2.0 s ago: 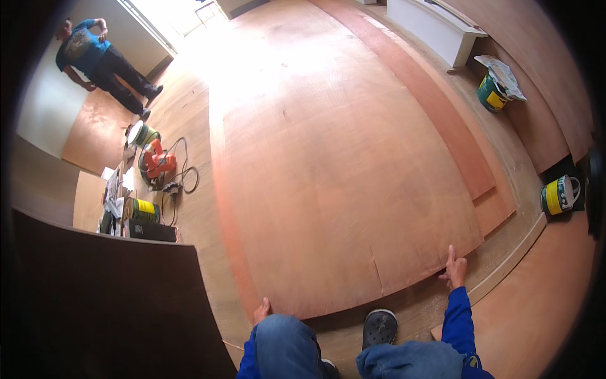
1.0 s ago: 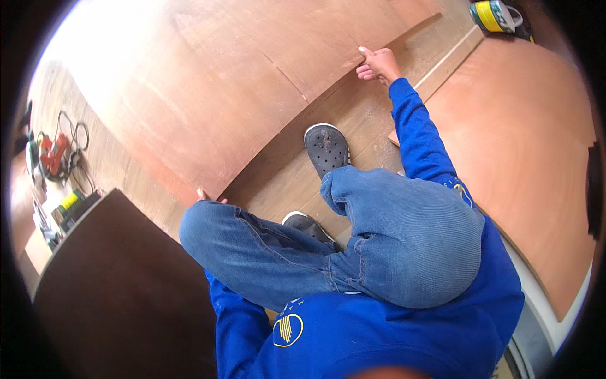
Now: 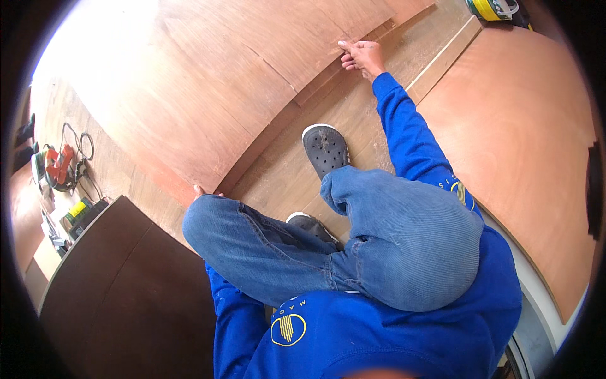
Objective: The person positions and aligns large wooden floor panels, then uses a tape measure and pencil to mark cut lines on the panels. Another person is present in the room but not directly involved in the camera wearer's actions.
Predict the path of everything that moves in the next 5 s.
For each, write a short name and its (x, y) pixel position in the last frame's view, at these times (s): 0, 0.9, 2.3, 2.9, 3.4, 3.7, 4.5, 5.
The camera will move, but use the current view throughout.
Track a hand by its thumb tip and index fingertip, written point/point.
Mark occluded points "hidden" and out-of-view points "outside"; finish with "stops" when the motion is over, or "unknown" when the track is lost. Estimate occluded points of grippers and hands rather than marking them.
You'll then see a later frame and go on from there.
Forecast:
large plywood sheet: (208, 57) (215, 61) (215, 26) (215, 23) (217, 42) (222, 51) (179, 24) (179, 24)
left hand: (195, 187)/(204, 190) (200, 193)/(210, 195) (200, 194)/(206, 198) (203, 188)/(211, 192) (200, 185)/(207, 191) (215, 204)/(222, 206) outside outside
right hand: (339, 41)/(346, 51) (352, 45)/(361, 55) (374, 19)/(390, 10) (385, 14)/(391, 10) (391, 9)/outside (388, 14)/(394, 5) (448, 242)/(441, 245) (477, 370)/(475, 345)

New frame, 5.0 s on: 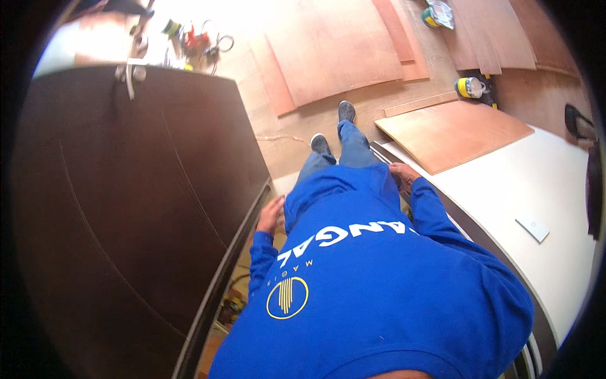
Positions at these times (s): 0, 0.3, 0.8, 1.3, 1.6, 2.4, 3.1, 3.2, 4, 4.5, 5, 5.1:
tape measure with green blade: hidden hidden (405, 147) (334, 95) (282, 97) hidden hidden hidden (243, 7) outside outside outside
left hand: (282, 201)/(284, 196) (299, 181)/(305, 176) (321, 167)/(323, 164) (318, 94)/(324, 90) (288, 82)/(290, 79) (245, 133)/(250, 138) (212, 35)/(219, 35) (214, 21)/(220, 23) (231, 10)/(237, 16) outside outside outside
right hand: (386, 169)/(385, 169) (387, 169)/(386, 165) (396, 150)/(386, 142) (328, 88)/(327, 80) (321, 67)/(317, 75) (294, 6)/(301, 14) outside outside (151, 19)/(154, 19) (166, 74)/(167, 77) (173, 29)/(172, 32) (180, 11)/(181, 12)

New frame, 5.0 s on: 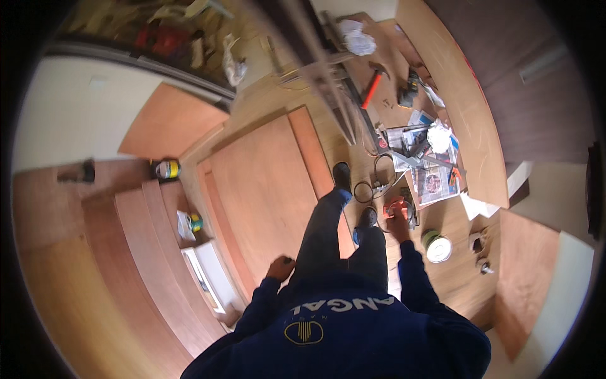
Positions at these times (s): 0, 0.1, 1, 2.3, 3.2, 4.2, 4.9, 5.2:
tape measure with green blade: (287, 262) (289, 254) (206, 223) (237, 100) (259, 100) (292, 115) (297, 117) (296, 117)
black pencil with yellow end: hidden hidden (198, 48) (166, 88) (210, 130) (246, 142) (243, 146) (243, 146)
left hand: (294, 262)/(290, 263) (297, 257)/(291, 250) (246, 225)/(254, 234) (256, 101)/(266, 101) (260, 99)/(266, 98) (294, 116)/(297, 115) (300, 119)/(303, 117) (300, 119)/(303, 117)
right hand: (387, 214)/(390, 211) (355, 227)/(355, 226) (181, 47)/(187, 48) (170, 90)/(169, 92) (214, 126)/(214, 127) (250, 139)/(249, 139) (246, 143)/(245, 144) (246, 144)/(245, 144)

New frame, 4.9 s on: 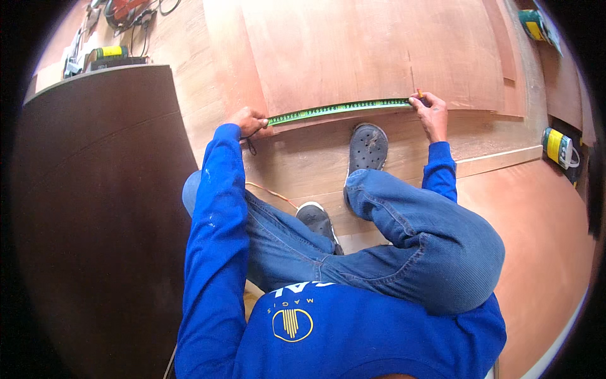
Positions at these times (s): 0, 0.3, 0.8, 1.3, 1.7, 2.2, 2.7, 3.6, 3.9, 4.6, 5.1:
black pencil with yellow end: (420, 97) (420, 95) (412, 93) (434, 92) (437, 90) (434, 94) (434, 94) (431, 95) (430, 95) (433, 95) (436, 96)
right hand: (413, 99)/(415, 99) (411, 98)/(414, 97) (401, 99)/(404, 95) (427, 96)/(429, 92) (429, 97)/(431, 94) (427, 99)/(430, 97) (422, 98)/(434, 97) (422, 100)/(435, 100) (422, 100)/(436, 100) (424, 99)/(432, 98) (428, 98)/(433, 96)

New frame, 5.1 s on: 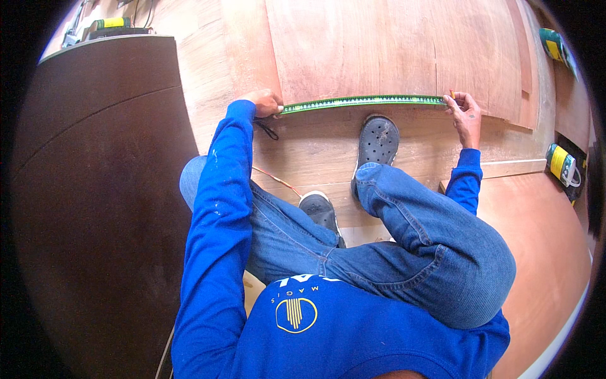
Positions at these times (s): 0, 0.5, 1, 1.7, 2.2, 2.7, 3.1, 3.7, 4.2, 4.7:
tape measure with green blade: (275, 112) (274, 111) (272, 113) (274, 113) (272, 112) (273, 112) (274, 111) (271, 112) (260, 114) (273, 111)
black pencil with yellow end: (453, 97) (453, 97) (453, 96) (453, 96) (454, 95) (454, 95) (454, 94) (463, 102) (481, 120) (457, 116)
left hand: (281, 111)/(277, 113) (279, 110)/(278, 110) (277, 111)/(276, 110) (278, 111)/(278, 110) (275, 113)/(277, 110) (279, 112)/(279, 113) (282, 110)/(281, 110) (274, 110)/(272, 111) (268, 109)/(268, 115) (269, 110)/(268, 115)
right hand: (445, 98)/(450, 96) (444, 100)/(447, 99) (445, 99)/(447, 99) (445, 100)/(448, 99) (446, 100)/(450, 99) (448, 99)/(451, 99) (447, 99)/(450, 99) (451, 100)/(452, 101) (485, 112)/(475, 115) (449, 105)/(454, 99)

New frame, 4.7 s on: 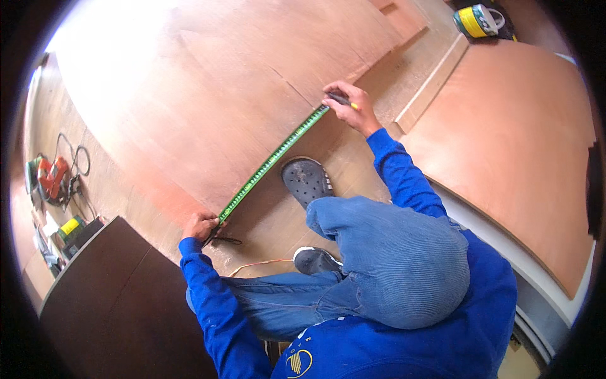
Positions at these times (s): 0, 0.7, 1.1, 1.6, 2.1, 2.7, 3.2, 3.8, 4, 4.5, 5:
tape measure with green blade: (213, 228) (183, 199) stops
black pencil with yellow end: (343, 100) (304, 61) (304, 61) (304, 62) (308, 61) (321, 44) (315, 53) (310, 50) stops
left hand: (216, 221)/(219, 225) (189, 189)/(191, 191) stops
right hand: (328, 99)/(328, 91) (289, 59)/(286, 51) (288, 60)/(286, 51) (289, 61)/(286, 52) (292, 59)/(290, 52) (298, 51)/(298, 52) (289, 61)/(291, 54) stops

